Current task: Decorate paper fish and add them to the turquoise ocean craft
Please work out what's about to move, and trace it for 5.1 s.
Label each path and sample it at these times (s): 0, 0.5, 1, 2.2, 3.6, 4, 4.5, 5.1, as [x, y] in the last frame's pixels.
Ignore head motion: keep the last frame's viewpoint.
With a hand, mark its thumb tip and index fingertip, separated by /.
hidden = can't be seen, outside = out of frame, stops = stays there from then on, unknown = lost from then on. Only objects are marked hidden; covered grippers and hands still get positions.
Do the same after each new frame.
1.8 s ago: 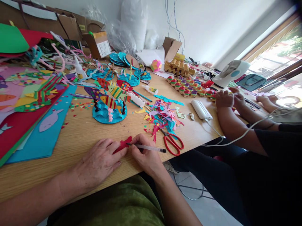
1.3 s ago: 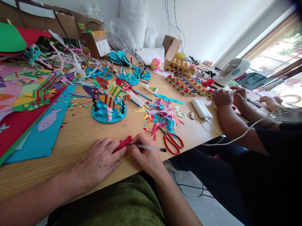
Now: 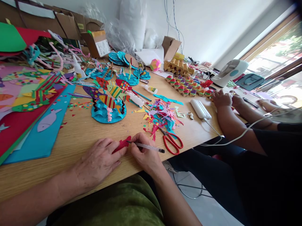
clear pen with black end: [146, 146] [147, 147] [147, 147] [146, 146] [149, 146] [149, 147] [148, 146] [154, 146]
right hand: [133, 145]/[131, 145] [133, 145]/[132, 146] [134, 146]/[133, 147] [134, 145]/[132, 145] [135, 146]/[135, 146] [135, 146]/[135, 146] [135, 146]/[135, 147] [141, 136]/[136, 133]

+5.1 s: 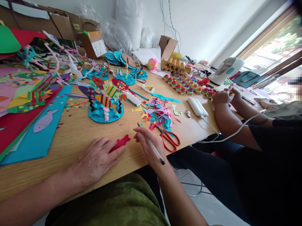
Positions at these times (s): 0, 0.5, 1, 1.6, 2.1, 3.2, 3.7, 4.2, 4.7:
red paper fish: [119, 144] [120, 145] [118, 144] [116, 139] [113, 143] hidden [8, 128] [8, 132] [4, 135]
clear pen with black end: [151, 144] [135, 138] [141, 139] [143, 136] [145, 139] [138, 153] [138, 152] stops
left hand: [117, 155]/[125, 148] [113, 150]/[121, 148] [106, 140]/[113, 133] [110, 137]/[109, 140] [105, 140]/[103, 143] unknown
right hand: [138, 134]/[133, 132] [130, 136]/[125, 129] [132, 135]/[130, 127] [130, 130]/[134, 123] [130, 132]/[134, 125] [127, 145]/[126, 143] stops

